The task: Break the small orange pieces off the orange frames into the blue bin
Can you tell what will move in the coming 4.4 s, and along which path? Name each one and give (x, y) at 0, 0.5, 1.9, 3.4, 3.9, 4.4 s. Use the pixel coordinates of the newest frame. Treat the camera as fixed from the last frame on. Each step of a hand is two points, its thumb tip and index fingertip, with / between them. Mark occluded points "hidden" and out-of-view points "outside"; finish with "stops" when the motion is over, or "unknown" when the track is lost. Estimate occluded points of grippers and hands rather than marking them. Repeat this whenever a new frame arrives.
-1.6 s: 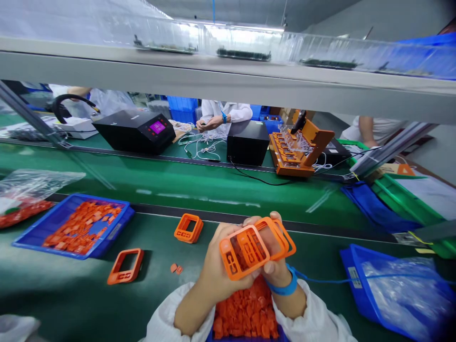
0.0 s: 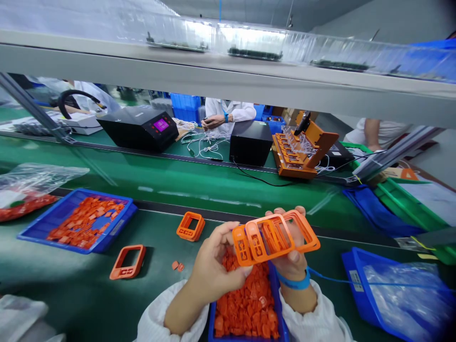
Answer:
left hand: (250, 266)/(240, 227) (248, 263)/(239, 223) (242, 250)/(237, 216) (236, 241)/(241, 219) unknown
right hand: (292, 253)/(297, 212) (289, 254)/(298, 212) (276, 247)/(292, 211) (270, 256)/(279, 214) (286, 260)/(285, 211) (287, 271)/(289, 218)

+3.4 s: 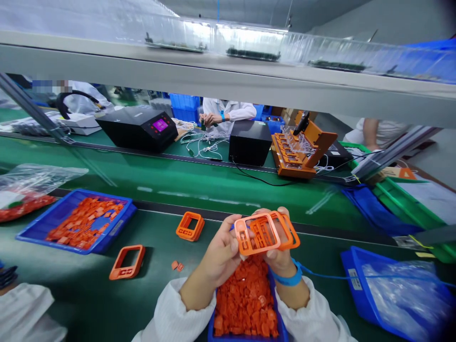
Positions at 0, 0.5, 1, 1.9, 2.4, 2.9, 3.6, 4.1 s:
stack of orange plastic frames: (265, 233) (276, 237) (276, 242) (258, 245) (246, 246) (247, 241) (238, 234) (245, 228)
right hand: (269, 255)/(278, 214) (284, 259)/(283, 210) (286, 270)/(288, 217) (266, 276)/(271, 222) (252, 279)/(256, 224) (252, 274)/(259, 223) (240, 277)/(253, 219) (253, 267)/(262, 215)

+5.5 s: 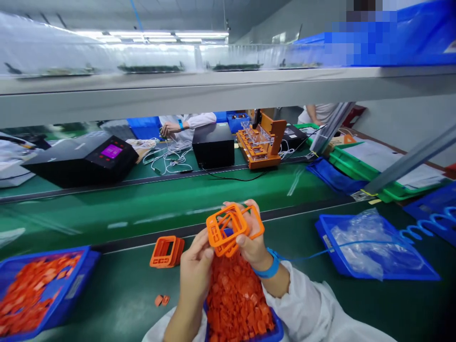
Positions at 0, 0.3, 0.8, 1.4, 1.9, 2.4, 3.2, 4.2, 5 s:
stack of orange plastic frames: (229, 229) (221, 236) (218, 249) (218, 250) (217, 256) (232, 242) (226, 233) (217, 241) (241, 224)
single orange plastic frame: (252, 220) (242, 232) (240, 245) (243, 247) (242, 252) (258, 234) (258, 217) (237, 232) (262, 215)
left hand: (217, 247)/(216, 229) (216, 240)/(212, 232) (212, 247)/(204, 245) (216, 244)/(212, 241) (211, 243)/(193, 247) (231, 277)/(217, 229) (212, 270)/(192, 231) (220, 259)/(209, 230) (226, 261)/(229, 257)
right hand: (235, 242)/(245, 206) (223, 261)/(233, 217) (218, 290)/(228, 233) (221, 288)/(231, 235) (217, 295)/(229, 242) (241, 266)/(250, 218) (247, 233)/(256, 200) (224, 259)/(229, 214) (251, 230)/(253, 195)

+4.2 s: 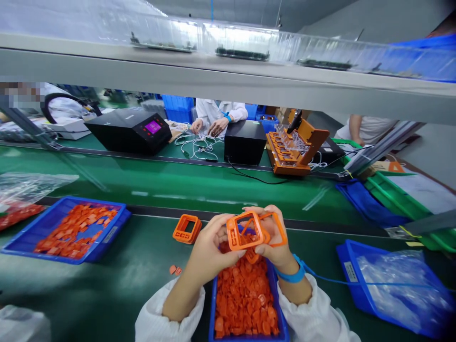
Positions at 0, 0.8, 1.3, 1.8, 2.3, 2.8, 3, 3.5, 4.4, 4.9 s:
stack of orange plastic frames: (247, 232) (274, 223) (275, 222) (272, 223) (269, 223) (251, 243) (250, 244) (251, 243) (262, 233) (264, 219)
single orange plastic frame: (272, 229) (300, 220) (301, 219) (298, 221) (296, 222) (284, 256) (284, 256) (284, 256) (293, 240) (297, 223)
left hand: (245, 250)/(239, 219) (240, 253)/(243, 250) (242, 279)/(245, 271) (256, 261)/(255, 256) (245, 239)/(242, 230) (252, 237)/(250, 234) (250, 234)/(251, 233) (252, 241)/(253, 240) (255, 254)/(257, 231) (252, 246)/(235, 216)
right hand: (256, 251)/(266, 210) (290, 231)/(289, 198) (294, 230)/(294, 200) (288, 233)/(290, 198) (283, 232)/(288, 198) (254, 276)/(280, 241) (252, 276)/(278, 241) (251, 275)/(283, 239) (268, 255)/(290, 221) (286, 225)/(293, 202)

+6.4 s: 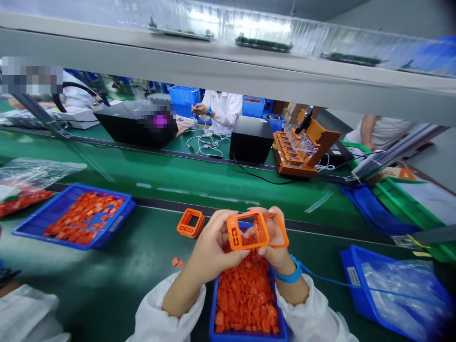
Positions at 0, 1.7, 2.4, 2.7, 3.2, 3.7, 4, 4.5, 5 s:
stack of orange plastic frames: (248, 231) (276, 226) (225, 236) (135, 249) (141, 259) (129, 265) stops
single orange plastic frame: (274, 230) (315, 218) (320, 238) (339, 241) hidden hidden outside (427, 258) (351, 231)
left hand: (247, 249)/(241, 217) (241, 254)/(243, 247) (224, 248)/(217, 241) (144, 257)/(132, 258) (157, 256)/(143, 246) (232, 264)/(229, 266) (234, 266)/(232, 269) (259, 229)/(258, 234) (251, 222)/(255, 220)
right hand: (259, 257)/(268, 213) (292, 240)/(285, 203) (257, 250)/(254, 208) (272, 221)/(268, 194) (285, 241)/(296, 213) (284, 245)/(303, 216) (295, 244)/(297, 206) (276, 272)/(276, 214) (264, 274)/(261, 220)

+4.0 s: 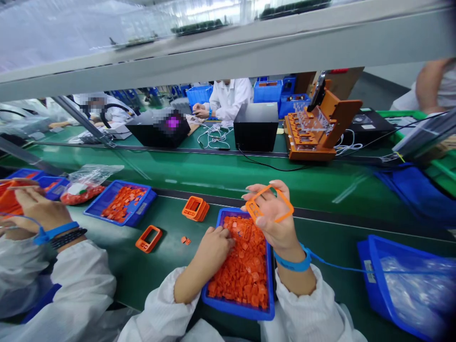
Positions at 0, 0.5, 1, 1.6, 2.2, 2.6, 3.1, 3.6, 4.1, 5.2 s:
single orange plastic frame: (269, 205) (242, 207) (232, 202) (207, 198) (200, 197) (215, 208) (165, 216) (149, 237) (140, 240) (140, 240)
left hand: (232, 247)/(231, 250) (233, 209)/(236, 215) (232, 205)/(240, 203) (232, 227)/(235, 204) (240, 241)/(227, 200) (239, 236)/(230, 197) (173, 227)/(161, 215) (151, 242)/(129, 240) (240, 242)/(242, 242) (239, 242)/(242, 243)
right hand: (255, 221)/(270, 186) (241, 246)/(250, 195) (229, 247)/(236, 202) (240, 259)/(255, 206) (245, 247)/(261, 208) (240, 252)/(263, 209) (239, 228)/(247, 225) (248, 225)/(259, 229) (252, 225)/(262, 228) (250, 193)/(249, 181)

